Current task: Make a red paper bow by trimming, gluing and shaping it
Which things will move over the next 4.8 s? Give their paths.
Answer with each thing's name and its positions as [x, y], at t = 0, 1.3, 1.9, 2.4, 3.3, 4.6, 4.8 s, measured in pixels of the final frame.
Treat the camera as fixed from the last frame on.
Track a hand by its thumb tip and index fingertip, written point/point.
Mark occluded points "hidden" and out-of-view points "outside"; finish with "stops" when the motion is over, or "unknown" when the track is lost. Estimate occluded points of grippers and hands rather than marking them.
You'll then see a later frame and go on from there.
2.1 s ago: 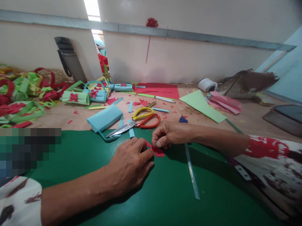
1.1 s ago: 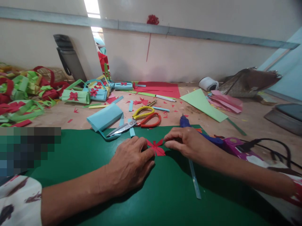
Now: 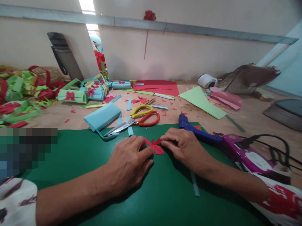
left hand: [152, 160]/[152, 156] [152, 159]/[150, 157] [153, 159]/[150, 157] [151, 155]/[150, 155] [152, 139]/[151, 141] [151, 139]/[152, 142] [151, 144]/[151, 153]
right hand: [161, 142]/[159, 144] [158, 148]/[159, 149] [158, 149]/[158, 151] [158, 150]/[158, 152] [162, 149]/[156, 147] [170, 143]/[163, 146] [168, 144]/[166, 149]

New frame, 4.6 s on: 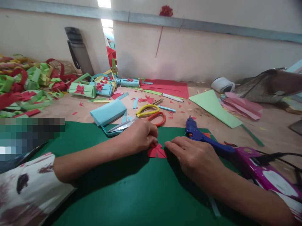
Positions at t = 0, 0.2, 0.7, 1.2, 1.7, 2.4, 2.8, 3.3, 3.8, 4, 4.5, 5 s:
left hand: [155, 141]/[155, 144] [154, 146]/[153, 155] [154, 152]/[154, 157] [157, 163]/[153, 164] [159, 171]/[155, 161] [159, 168]/[156, 162] [159, 168]/[156, 160] [160, 172]/[158, 160] stops
right hand: [174, 148]/[167, 150] [172, 149]/[170, 153] [171, 154]/[168, 157] [167, 147]/[167, 152] [162, 144]/[165, 152] [164, 144]/[165, 153] [165, 144]/[165, 152] [165, 143]/[165, 150] [164, 143]/[166, 148] [163, 142]/[165, 147] [164, 142]/[166, 147] [162, 140]/[166, 146]

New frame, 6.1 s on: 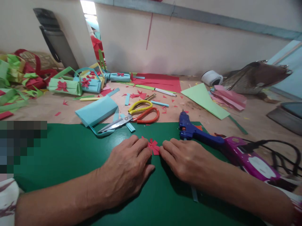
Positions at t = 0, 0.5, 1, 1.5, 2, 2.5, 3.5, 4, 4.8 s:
red paper bow: [153, 147] [154, 147] [159, 144] [156, 148] stops
left hand: [154, 164]/[151, 158] [158, 173]/[157, 158] [159, 178]/[161, 152] [159, 177]/[160, 160] [157, 176]/[155, 162] [157, 174]/[153, 165] [156, 173]/[154, 164] [156, 172]/[155, 163] [156, 172]/[156, 162]
right hand: [167, 155]/[164, 156] [164, 150]/[162, 152] [165, 146]/[163, 146] [163, 144]/[163, 149] [159, 147]/[161, 152] [160, 145]/[162, 151] [162, 149]/[161, 153] [159, 144]/[162, 152] [162, 142]/[162, 149]

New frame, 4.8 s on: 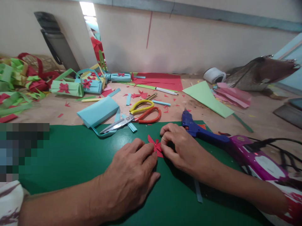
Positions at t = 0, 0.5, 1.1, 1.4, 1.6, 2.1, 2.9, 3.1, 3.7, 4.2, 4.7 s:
left hand: [159, 173]/[159, 162] [163, 178]/[161, 159] [162, 179]/[161, 157] [163, 178]/[161, 156] [163, 178]/[160, 157] [162, 178]/[162, 156] stops
right hand: [164, 142]/[165, 149] [165, 143]/[164, 150] [164, 142]/[163, 148] [164, 142]/[163, 148] [164, 142]/[163, 149] [164, 142]/[163, 148] [165, 144]/[166, 148] [163, 147]/[164, 150] [161, 147]/[163, 150] [161, 146]/[164, 149] [165, 145]/[160, 151]

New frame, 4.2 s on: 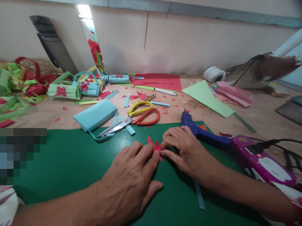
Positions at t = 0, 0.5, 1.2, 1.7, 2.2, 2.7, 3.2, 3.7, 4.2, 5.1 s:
red paper bow: [157, 148] [156, 147] [156, 148] [156, 151] [155, 147] [155, 150] [157, 156] [159, 161] [160, 162] [157, 155]
left hand: [161, 183]/[161, 159] [161, 182]/[160, 158] [163, 179]/[160, 158] [161, 176]/[155, 164] [162, 179]/[160, 164] [157, 154]/[151, 128] [156, 146]/[156, 159] [158, 151]/[158, 166] [159, 154]/[159, 169] [166, 162]/[165, 164]
right hand: [160, 149]/[163, 152] [164, 148]/[160, 155] [168, 145]/[162, 152] [178, 141]/[167, 144] [164, 144]/[154, 128] [166, 145]/[156, 128] [167, 150]/[159, 137] [168, 152]/[164, 155] [168, 154]/[164, 159] [168, 154]/[164, 160]

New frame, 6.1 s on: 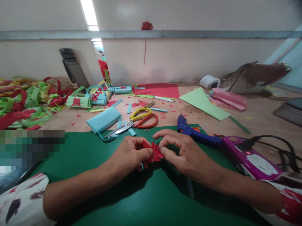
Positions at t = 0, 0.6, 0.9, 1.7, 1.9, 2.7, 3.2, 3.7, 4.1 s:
red paper bow: [154, 153] [154, 153] [155, 155] [158, 153] [157, 152] [156, 154] [154, 160] [155, 157] [156, 157]
left hand: [157, 153]/[154, 156] [157, 152]/[154, 159] [157, 156]/[155, 163] [159, 152]/[157, 159] [159, 151]/[156, 158] [157, 153]/[152, 159] [160, 157]/[152, 163] [158, 154]/[150, 162] [157, 155]/[152, 163]
right hand: [164, 147]/[164, 157] [163, 140]/[160, 144] [161, 152]/[155, 157] [162, 146]/[155, 137] [165, 142]/[158, 134] [160, 147]/[159, 151] [161, 158]/[148, 160] [159, 152]/[161, 159] [160, 152]/[160, 157]

